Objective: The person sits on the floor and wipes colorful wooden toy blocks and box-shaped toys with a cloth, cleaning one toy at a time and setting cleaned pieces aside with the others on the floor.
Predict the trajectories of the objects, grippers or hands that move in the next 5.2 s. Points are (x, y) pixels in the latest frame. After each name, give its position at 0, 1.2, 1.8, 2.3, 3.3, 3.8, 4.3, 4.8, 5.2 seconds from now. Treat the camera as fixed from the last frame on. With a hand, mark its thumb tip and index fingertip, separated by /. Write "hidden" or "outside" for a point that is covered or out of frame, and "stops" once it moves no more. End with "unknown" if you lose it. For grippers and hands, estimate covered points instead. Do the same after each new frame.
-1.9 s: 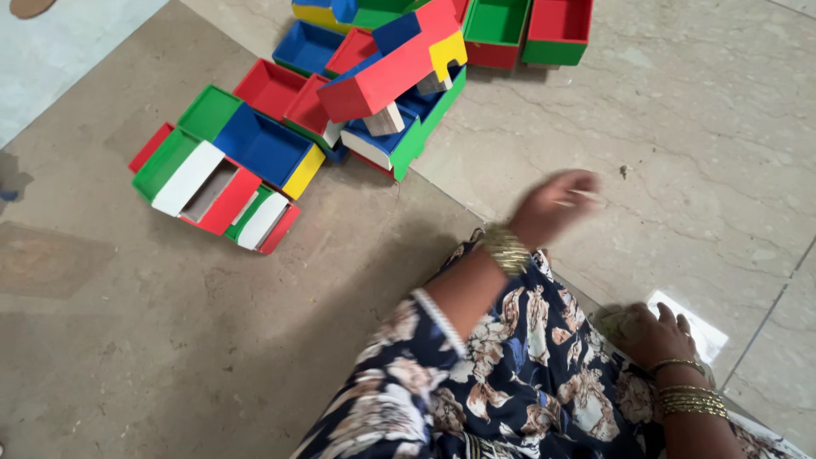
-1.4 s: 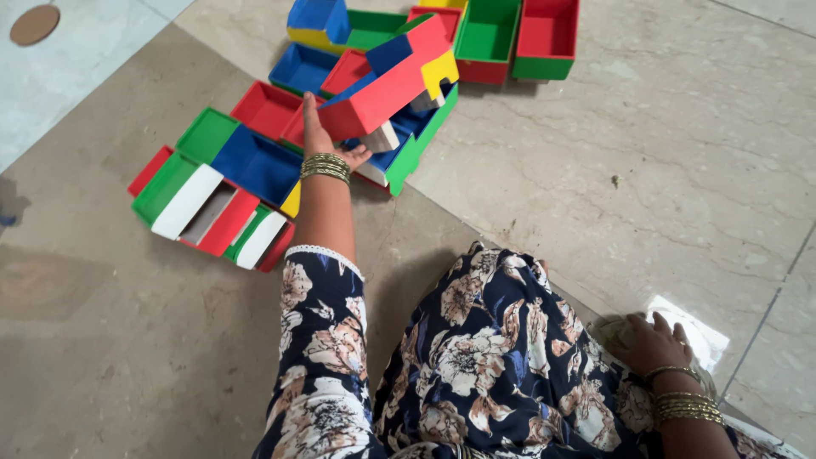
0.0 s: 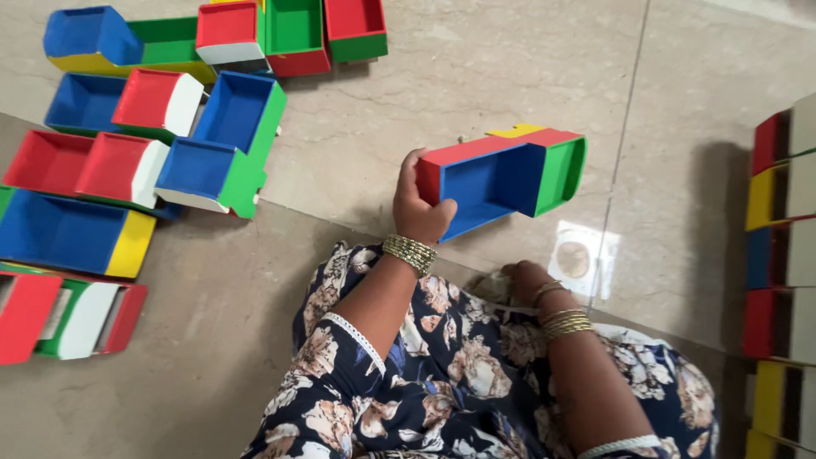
red wooden toy truck with blue bed and green roof: (500, 179) (527, 240) (514, 230) (527, 237) (515, 256) (487, 241) (494, 235) (489, 251) (507, 262)
off-white cleaning cloth: (495, 284) (560, 222) (586, 236) (468, 228) (573, 232) (553, 247) (547, 240) (526, 253) (558, 256)
left hand: (446, 199)/(425, 151) (480, 262)/(506, 206) (464, 224)/(463, 185) (480, 226)/(464, 187) (494, 251)/(511, 228) (466, 223)/(469, 203) (471, 223)/(468, 195) (495, 251)/(491, 222) (499, 264)/(486, 230)
right hand: (511, 285)/(496, 270) (566, 227)/(569, 218) (612, 230)/(610, 219) (483, 254)/(479, 221) (552, 256)/(545, 238) (522, 270)/(519, 240) (525, 279)/(534, 272) (519, 293)/(521, 277) (557, 280)/(556, 257)

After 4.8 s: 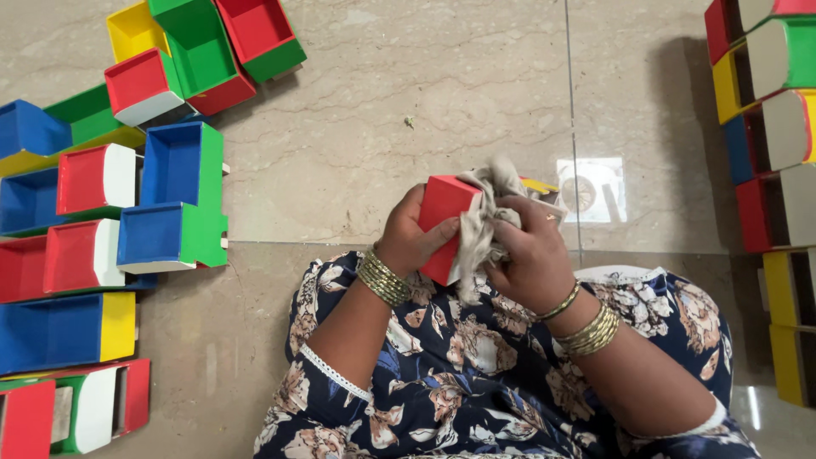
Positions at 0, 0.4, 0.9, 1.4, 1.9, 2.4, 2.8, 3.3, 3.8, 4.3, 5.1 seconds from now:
red wooden toy truck with blue bed and green roof: (459, 223) (478, 229) (466, 235) (466, 221) (451, 202) (450, 204) (464, 206) (454, 208) (468, 210) (460, 204) (456, 198)
off-white cleaning cloth: (487, 217) (529, 207) (494, 203) (547, 207) (499, 170) (526, 199) (586, 247) (505, 166) (574, 192) (529, 186) (699, 199)
left hand: (460, 223)/(450, 194) (465, 235)/(445, 205) (462, 235)/(445, 207) (443, 211)/(428, 195) (418, 187)/(399, 171) (423, 190)/(406, 174) (430, 198)/(410, 178) (428, 195)/(410, 179) (440, 202)/(417, 180) (426, 189)/(409, 177) (410, 182)/(400, 174)
right hand: (493, 259)/(489, 243) (534, 231)/(527, 208) (498, 233)/(507, 221) (563, 206)/(577, 164) (480, 238)/(479, 218) (566, 242)/(561, 249) (634, 241)/(642, 245) (501, 213)/(506, 179) (605, 189)/(607, 193) (508, 230)/(510, 219) (729, 231)/(738, 208)

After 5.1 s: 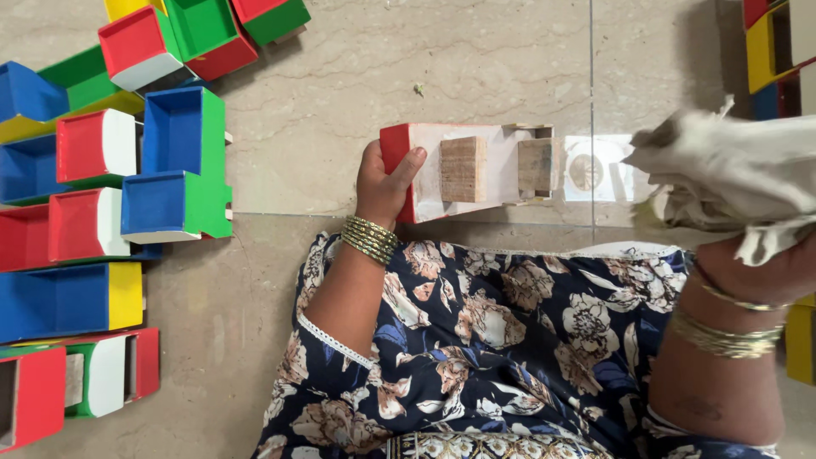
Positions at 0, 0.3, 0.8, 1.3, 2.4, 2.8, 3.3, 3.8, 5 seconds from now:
red wooden toy truck with blue bed and green roof: (467, 170) (470, 175) (479, 173) (472, 155) (468, 174) (474, 180) (466, 171) (470, 166) (484, 142)
off-white cleaning cloth: (727, 172) (526, 183) (483, 183) (454, 244) (496, 207) (552, 201) (564, 146) (570, 178) (560, 117)
left hand: (419, 152)/(409, 144) (426, 154)/(415, 145) (445, 156)/(436, 146) (415, 139)/(412, 143) (417, 157)/(402, 142) (422, 168)/(407, 146) (410, 151)/(399, 141) (416, 150)/(403, 142) (474, 132)/(429, 127)
right hand: (757, 207)/(769, 183) (478, 247)/(462, 224) (495, 243)/(486, 204) (473, 263)/(468, 252) (509, 220)/(502, 193) (560, 203)/(555, 173) (561, 165)/(556, 153) (575, 186)/(592, 168) (557, 121)/(574, 95)

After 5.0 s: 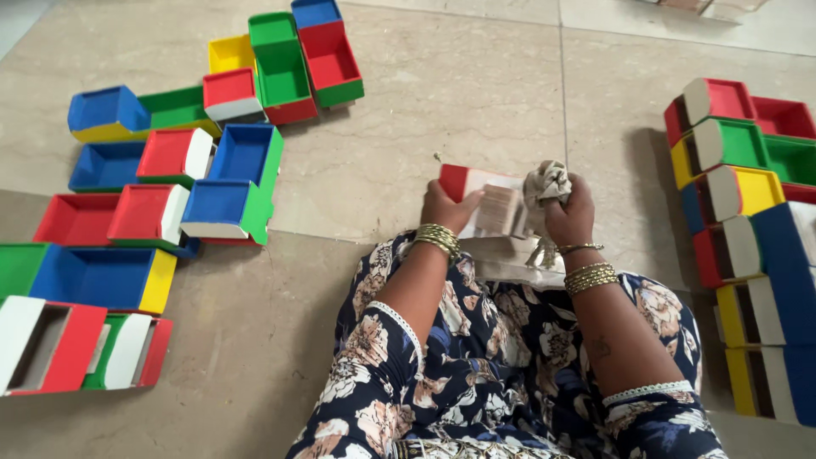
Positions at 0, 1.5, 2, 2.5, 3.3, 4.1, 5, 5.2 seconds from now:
red wooden toy truck with blue bed and green roof: (487, 204) (488, 194) (480, 190) (488, 188) (493, 185) (499, 183) (500, 202) (493, 204)
off-white cleaning cloth: (546, 191) (566, 225) (548, 231) (520, 256) (483, 305) (550, 201) (575, 219) (574, 217)
left hand: (481, 195)/(445, 189) (461, 183)/(441, 173) (436, 171)/(428, 175) (446, 171)/(434, 173) (461, 175)/(439, 171) (484, 185)/(459, 168) (480, 211)/(442, 169) (438, 173)/(437, 180)
right hand: (544, 193)/(556, 177) (554, 224)/(558, 220) (553, 242)/(550, 212) (524, 257)/(526, 228) (503, 306)/(478, 290) (551, 207)/(556, 202) (564, 226)/(558, 208) (568, 214)/(564, 199)

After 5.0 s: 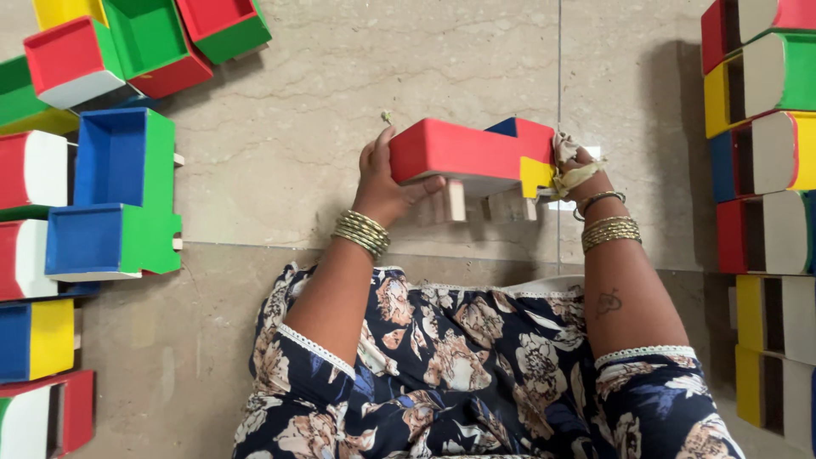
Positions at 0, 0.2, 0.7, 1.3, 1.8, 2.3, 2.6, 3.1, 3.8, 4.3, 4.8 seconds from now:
red wooden toy truck with blue bed and green roof: (474, 159) (465, 164) (455, 167) (438, 160) (465, 170) (471, 163) (484, 167) (481, 168) (471, 176) (512, 189) (500, 193)
off-white cleaning cloth: (571, 166) (570, 165) (552, 186) (528, 144) (543, 180) (450, 190) (465, 171) (475, 169) (520, 210) (483, 184) (559, 169)
left hand: (443, 187)/(391, 129) (381, 142)/(388, 141) (393, 162)/(385, 145) (388, 157)/(345, 112) (426, 172)/(395, 124) (433, 156)/(400, 121) (454, 168)/(423, 130) (454, 176)/(419, 135) (469, 212)/(426, 135) (466, 250)/(467, 176) (468, 242)/(468, 177)
right hand: (557, 176)/(550, 152) (562, 163)/(558, 142) (563, 169)/(564, 153) (512, 179)/(510, 152) (533, 194)/(539, 197) (466, 203)/(472, 165) (441, 210)/(438, 196) (467, 189)/(473, 176) (557, 209)/(535, 180) (480, 206)/(466, 178) (558, 155)/(559, 144)

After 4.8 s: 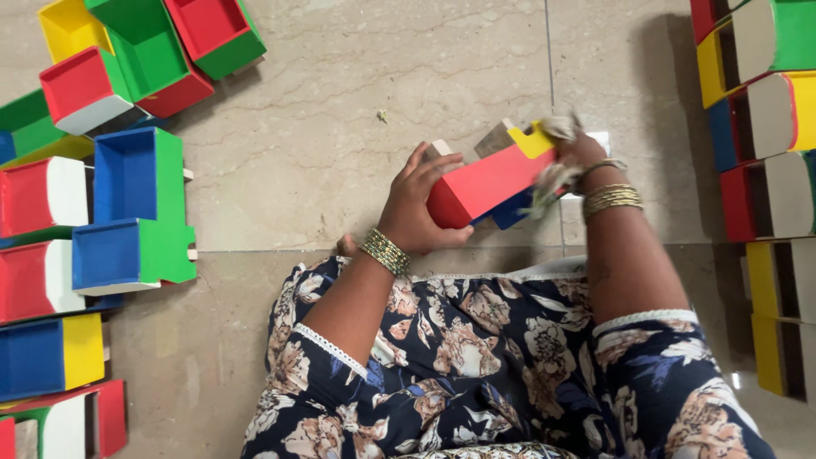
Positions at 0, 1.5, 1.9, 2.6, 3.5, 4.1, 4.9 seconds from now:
red wooden toy truck with blue bed and green roof: (495, 179) (493, 183) (470, 183) (483, 186) (498, 197) (492, 199) (498, 181)
off-white cleaning cloth: (558, 153) (581, 133) (465, 179) (496, 166) (511, 193) (525, 226) (496, 212)
left hand: (468, 230)/(462, 166) (459, 205)/(446, 158) (435, 164)/(424, 165) (447, 176)/(432, 166) (478, 207)/(451, 167) (473, 202)/(445, 162) (477, 194)/(445, 154)
right hand: (555, 139)/(556, 128) (586, 139)/(599, 122) (485, 189)/(482, 171) (465, 202)/(457, 171) (491, 227)/(500, 214) (538, 208)/(527, 190) (519, 193)/(512, 177)

